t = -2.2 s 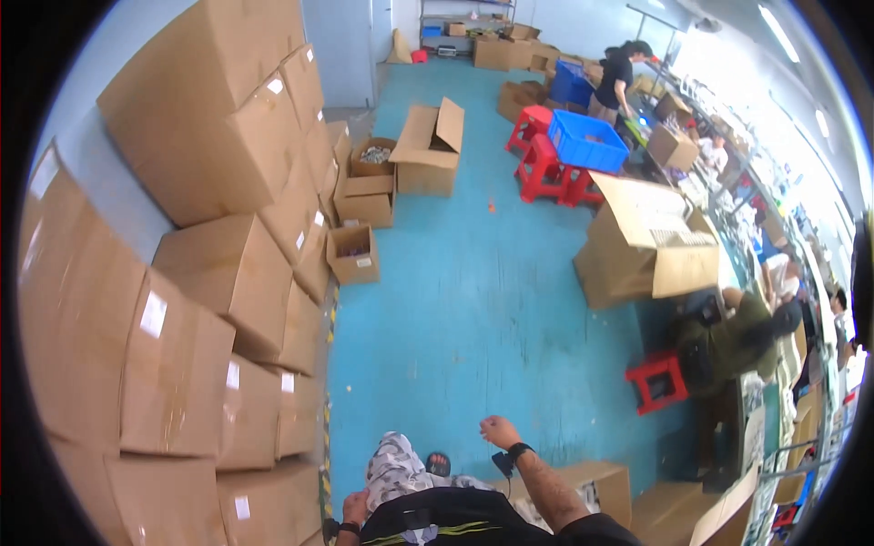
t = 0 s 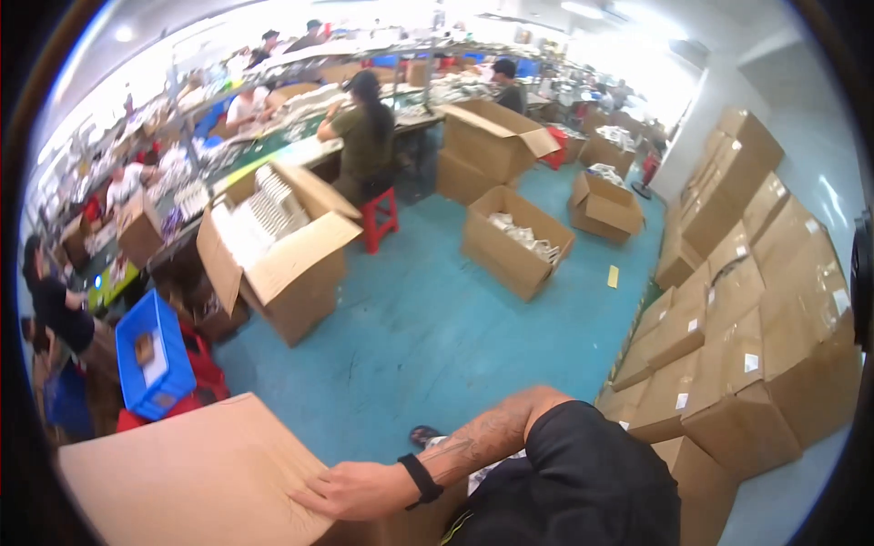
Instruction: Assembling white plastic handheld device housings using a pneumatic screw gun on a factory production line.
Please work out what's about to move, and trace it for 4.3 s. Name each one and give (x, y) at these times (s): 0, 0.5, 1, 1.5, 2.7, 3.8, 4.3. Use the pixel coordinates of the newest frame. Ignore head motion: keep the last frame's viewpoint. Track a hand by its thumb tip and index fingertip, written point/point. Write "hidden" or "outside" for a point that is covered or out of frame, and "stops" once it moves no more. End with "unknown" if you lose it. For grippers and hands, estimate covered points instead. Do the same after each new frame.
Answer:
large open cardboard box: (239, 498) (472, 251) (619, 169) (670, 200) (643, 135) (629, 113) (620, 121)
left hand: (261, 538)/(246, 538) (434, 348)/(393, 344) (594, 190)/(588, 189) (645, 190)/(643, 190) (638, 140)/(633, 141) (648, 123)/(646, 127) (657, 125)/(657, 130)
right hand: (338, 502)/(303, 487) (604, 288)/(602, 244) (666, 258)/(666, 257) (700, 242)/(700, 244) (668, 144)/(668, 139) (638, 110)/(634, 106) (623, 138)/(622, 140)

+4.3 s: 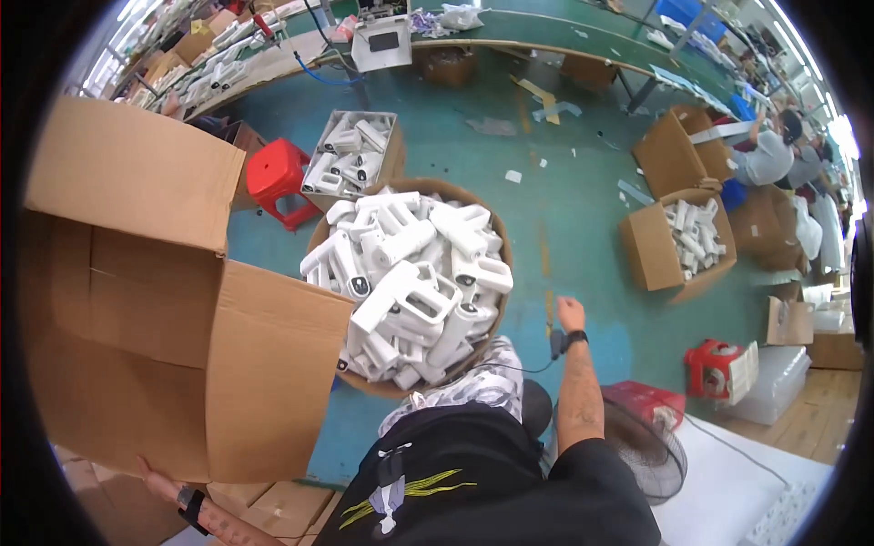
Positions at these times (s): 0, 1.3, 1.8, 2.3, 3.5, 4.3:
large open cardboard box: (164, 307) (258, 450) hidden hidden (286, 75) (327, 98)
silver-lined box of white housings: (352, 157) (352, 147) (373, 142) (434, 133) (536, 97) (536, 97)
left hand: (142, 447)/(150, 443) outside unknown
right hand: (567, 295)/(566, 298) (399, 122)/(402, 116) (426, 136)/(431, 139) (491, 146)/(495, 151) (380, 33)/(351, 17) (367, 45)/(348, 44)

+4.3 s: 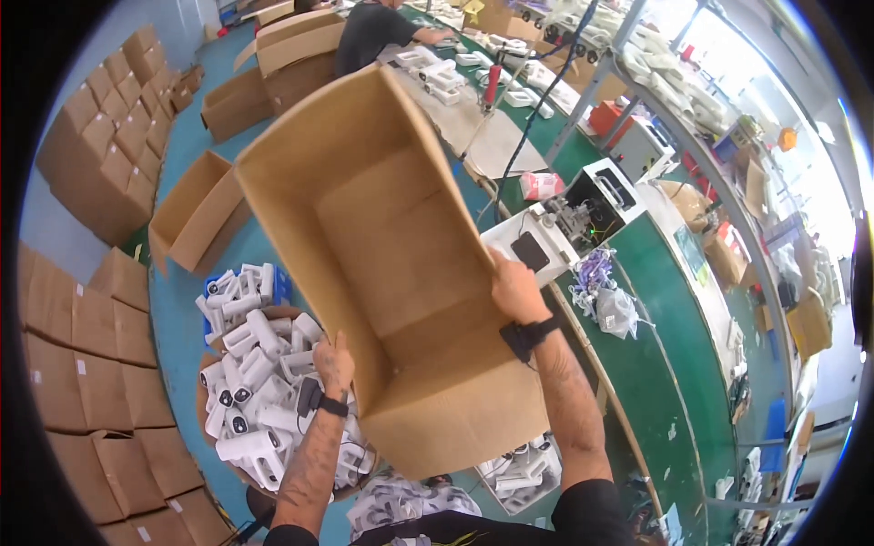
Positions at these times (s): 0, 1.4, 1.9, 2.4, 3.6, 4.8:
large open cardboard box: (396, 273) (604, 345) stops
silver-lined box of white housings: (523, 471) (510, 450) (524, 456) (499, 453) outside outside
left hand: (339, 334)/(337, 336) (428, 451)/(425, 454) (432, 418)/(423, 406) (454, 418)/(449, 418) outside outside
right hand: (496, 275)/(489, 247) (511, 505)/(520, 501) (515, 497)/(531, 494) (519, 494)/(523, 502) outside outside

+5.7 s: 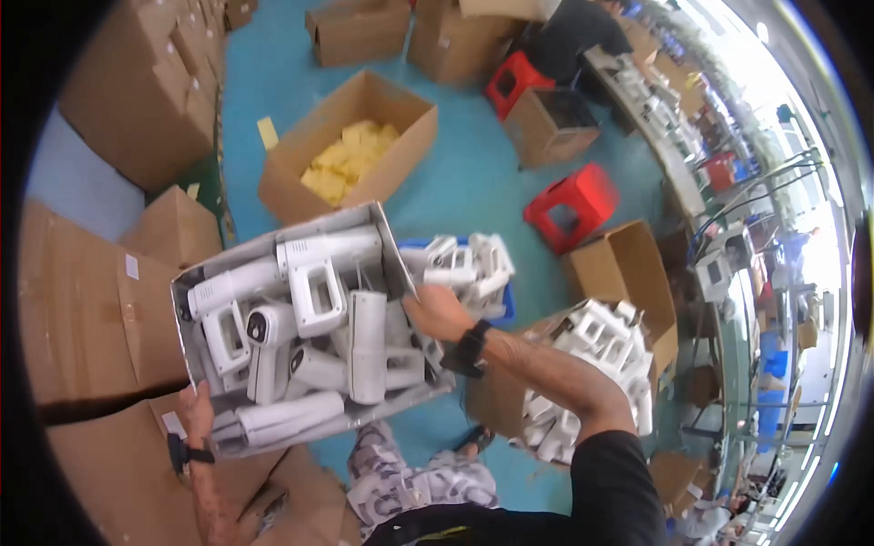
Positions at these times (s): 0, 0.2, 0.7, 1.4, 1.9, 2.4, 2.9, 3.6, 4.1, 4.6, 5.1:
silver-lined box of white housings: (311, 332) (304, 317) (302, 317) (355, 282) hidden hidden hidden hidden hidden hidden hidden
white spray gun housing: hidden hidden hidden hidden (704, 169) (704, 169) (704, 169) (704, 169) (707, 164) (711, 159) (665, 104)
white spray gun housing: hidden hidden hidden hidden (687, 138) (687, 138) (687, 138) (687, 138) (680, 129) (692, 137) (682, 89)
left hand: (211, 380)/(208, 386) (225, 365)/(224, 373) (237, 361)/(232, 369) (252, 359)/(250, 361) (400, 59)/(399, 62) (534, 61)/(532, 66) (609, 61)/(609, 66) (685, 125)/(680, 125) (676, 141)/(671, 138) (681, 135)/(678, 137) (669, 85)/(665, 86)
right hand: (415, 298)/(427, 302) (373, 290)/(378, 292) (359, 306)/(361, 300) (408, 314)/(406, 314) (570, 258)/(556, 263) (578, 80)/(562, 84) (659, 77)/(651, 78) (697, 144)/(701, 150) (693, 170)/(697, 176) (701, 148)/(702, 154) (654, 98)/(660, 106)

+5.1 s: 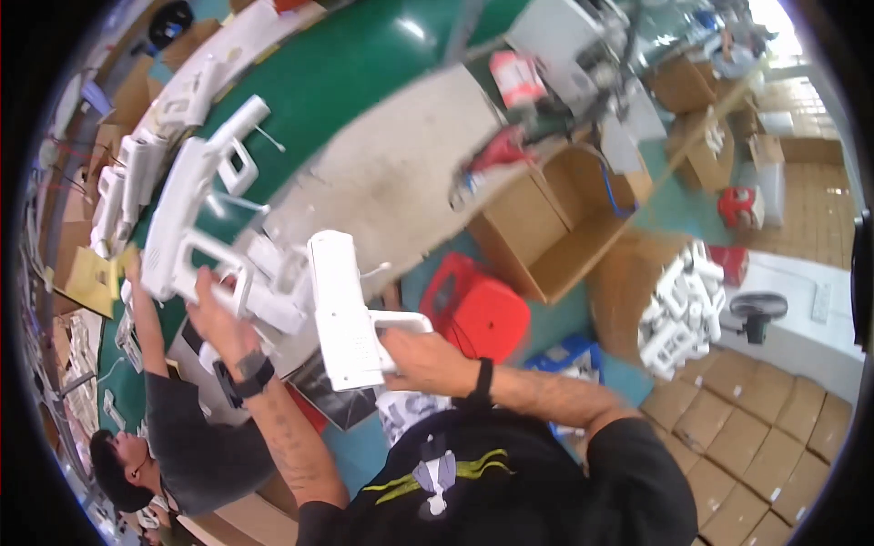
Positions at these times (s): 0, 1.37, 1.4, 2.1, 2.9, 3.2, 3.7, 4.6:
white spray gun housing: (350, 321) (491, 267) (490, 264) (507, 262) stops
white spray gun housing: (184, 232) (499, 251) (504, 244) (516, 213) (509, 240) (509, 240) (512, 238) (504, 226)
left hand: (200, 273)/(203, 272) (488, 287)/(472, 282) (491, 279)/(476, 274) (503, 221)/(498, 223) (488, 244)/(482, 231) (489, 246)/(485, 231) (492, 242)/(489, 228) (489, 226)/(484, 218)
right hand: (386, 378)/(389, 346) (494, 272)/(491, 272) (496, 271)/(494, 270) (587, 284)/(586, 279) (562, 311)/(558, 309) (555, 313)/(550, 311) stops

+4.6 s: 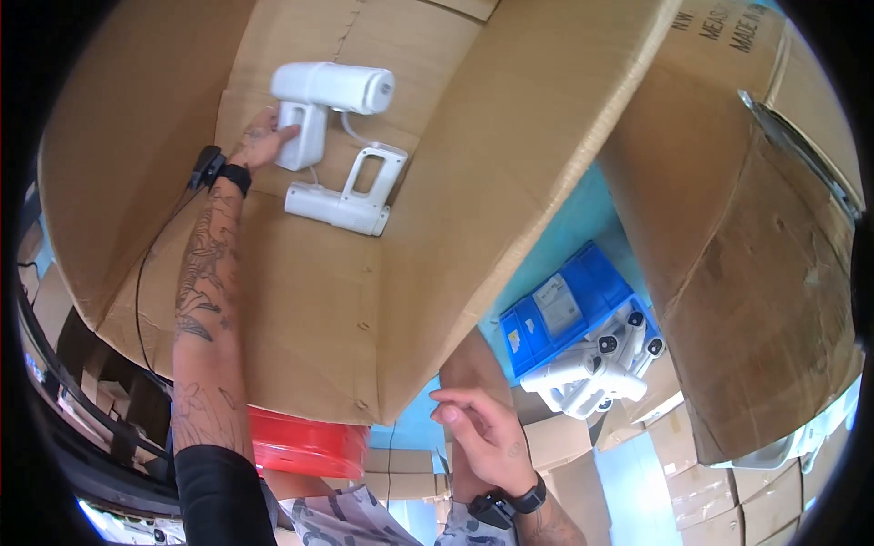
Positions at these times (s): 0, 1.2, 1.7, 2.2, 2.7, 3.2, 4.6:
white spray gun housing: (325, 100) (358, 106) hidden hidden hidden hidden hidden
red plastic stool: (309, 444) (309, 444) (309, 444) (261, 422) (329, 371) (296, 351) (195, 491)
left hand: (294, 125)/(287, 107) (309, 135)/(289, 113) outside (214, 481)/(216, 468) (287, 409)/(251, 371) (264, 398)/(244, 363) (213, 503)/(216, 493)

